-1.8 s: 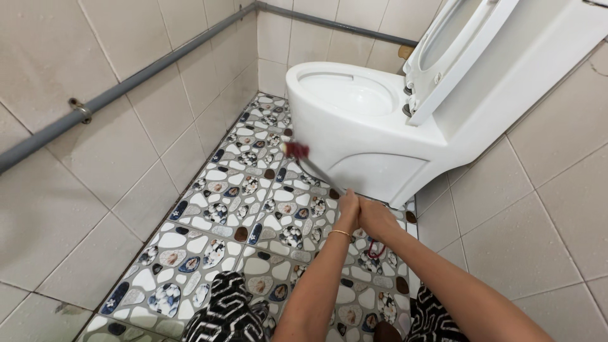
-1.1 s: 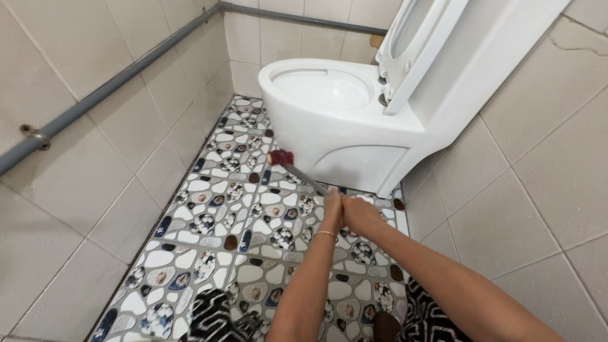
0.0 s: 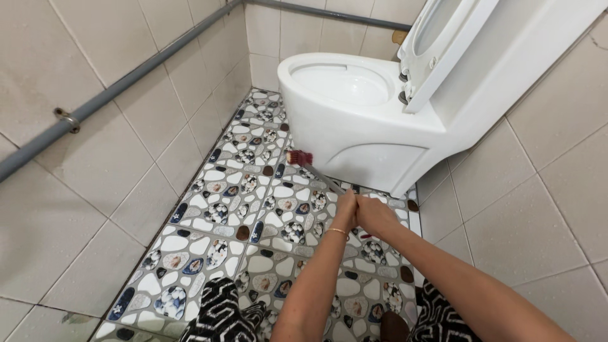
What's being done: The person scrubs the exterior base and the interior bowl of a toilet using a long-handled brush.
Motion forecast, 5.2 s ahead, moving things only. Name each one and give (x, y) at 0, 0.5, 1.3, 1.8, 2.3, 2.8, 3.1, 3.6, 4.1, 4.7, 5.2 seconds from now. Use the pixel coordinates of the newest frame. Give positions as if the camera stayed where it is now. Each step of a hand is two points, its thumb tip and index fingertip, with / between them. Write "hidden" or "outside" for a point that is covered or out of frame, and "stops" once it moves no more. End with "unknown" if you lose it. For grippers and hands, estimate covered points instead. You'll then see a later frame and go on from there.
long-handled red toilet brush: (333, 186) (323, 163) (323, 160) (332, 181) (329, 174) (323, 160) (327, 162) (324, 165) (337, 192) (320, 155) (323, 170)
right hand: (359, 208)/(358, 204) (362, 202)/(359, 193) (366, 200)/(359, 187) (364, 205)/(360, 197) (368, 206)/(363, 195) (372, 207)/(366, 188) (375, 206)/(368, 187) (372, 208)/(364, 188) (366, 211)/(364, 204) (365, 200)/(361, 185) (361, 200)/(356, 188)

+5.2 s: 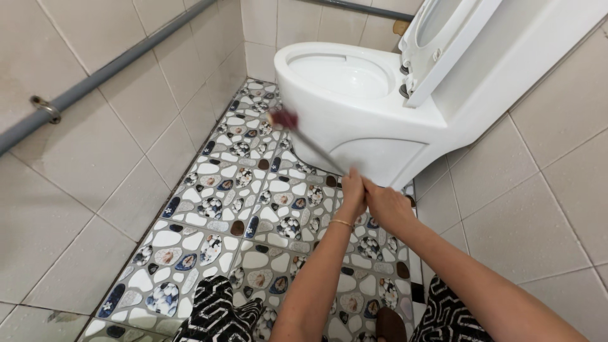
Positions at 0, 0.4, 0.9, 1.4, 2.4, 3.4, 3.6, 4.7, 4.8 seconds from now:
long-handled red toilet brush: (328, 159) (330, 165) (337, 180) (284, 134) (258, 155) (244, 143) (241, 112) (255, 91) (259, 100)
left hand: (354, 166)/(363, 176) (355, 169)/(365, 179) (360, 178)/(369, 185) (290, 145)/(295, 159) (252, 176)/(247, 178) (238, 149)/(228, 150) (234, 135)/(224, 138) (250, 111)/(240, 114) (255, 111)/(245, 113)
right hand: (368, 190)/(362, 178) (366, 191)/(362, 181) (371, 197)/(366, 188) (342, 195)/(335, 171) (332, 192)/(327, 183) (312, 153)/(308, 146) (313, 154)/(309, 147) (327, 160)/(324, 156) (329, 160)/(326, 156)

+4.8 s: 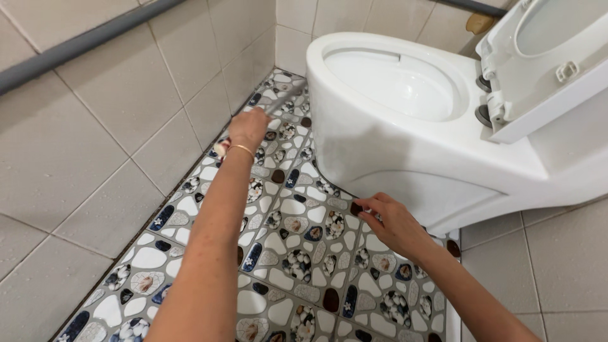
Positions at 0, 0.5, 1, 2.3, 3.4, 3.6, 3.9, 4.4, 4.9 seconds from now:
long-handled red toilet brush: (276, 105) (266, 120) (263, 97) (240, 165) (331, 267) (325, 279) (363, 328) (366, 181) (404, 107)
left hand: (269, 118)/(257, 118) (253, 121)/(245, 122) (250, 122)/(236, 122) (226, 172)/(210, 168) (321, 295)/(312, 287) (331, 319)/(315, 302) (264, 315)/(245, 300) (258, 293)/(238, 271) (280, 266)/(276, 190)
right hand: (361, 214)/(356, 203) (372, 217)/(367, 207) (372, 217)/(367, 208) (376, 226)/(372, 217) (329, 294)/(325, 291) (330, 320)/(333, 295) outside (399, 279)/(402, 236) (396, 160)/(404, 141)

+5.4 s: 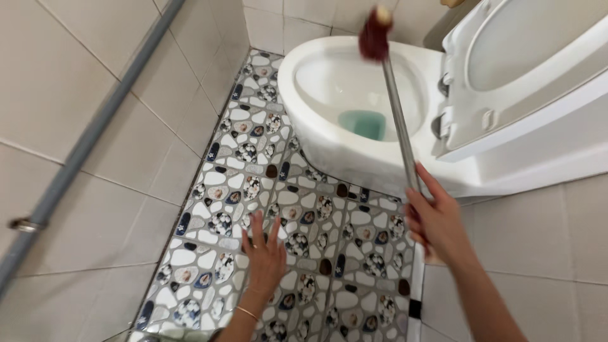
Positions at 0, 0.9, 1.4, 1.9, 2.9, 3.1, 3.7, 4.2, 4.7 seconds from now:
long-handled red toilet brush: (400, 128) (394, 124) (380, 140) (414, 153) (428, 8) outside outside outside (473, 9)
left hand: (282, 245)/(275, 220) outside (74, 202)/(111, 127) (299, 5)/outside outside outside outside outside outside
right hand: (409, 194)/(417, 164) (412, 153)/(405, 156) (396, 176)/(391, 178) (403, 189)/(405, 188) (416, 13)/(396, 18) outside outside outside (464, 15)/(462, 9)

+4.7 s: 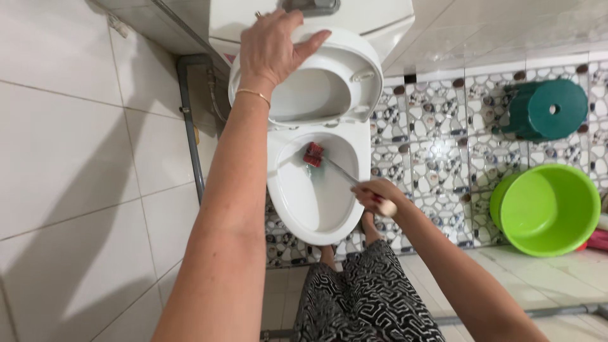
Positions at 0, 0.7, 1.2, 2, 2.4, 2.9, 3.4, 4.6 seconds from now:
long-handled red toilet brush: (346, 176) (366, 179) (339, 175) (296, 210) (303, 222) (373, 204) (378, 232) (325, 238)
left hand: (328, 34)/(296, 30) (330, 39)/(300, 32) (343, 34)/(308, 31) (337, 34)/(305, 25) (337, 30)/(304, 21) (332, 36)/(301, 29) (339, 30)/(307, 20) (340, 31)/(306, 23)
right hand: (356, 186)/(357, 191) (376, 192)/(371, 195) (345, 194)/(345, 201) (298, 237)/(297, 236) (309, 250)/(313, 248) (399, 240)/(405, 236) (405, 247)/(414, 241) (336, 283)/(330, 271)

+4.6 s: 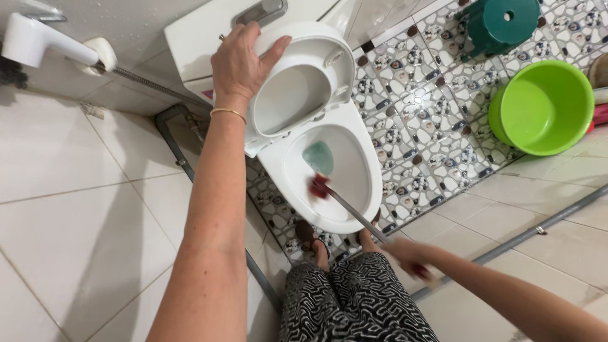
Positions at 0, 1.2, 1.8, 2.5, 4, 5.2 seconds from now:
long-handled red toilet brush: (366, 224) (338, 200) (359, 167) (404, 231) (348, 202) (339, 173)
right hand: (392, 263)/(382, 253) (347, 219)/(358, 233) (370, 172)/(376, 179) (441, 252)/(433, 243) (388, 244)/(392, 247) (346, 187)/(354, 192)

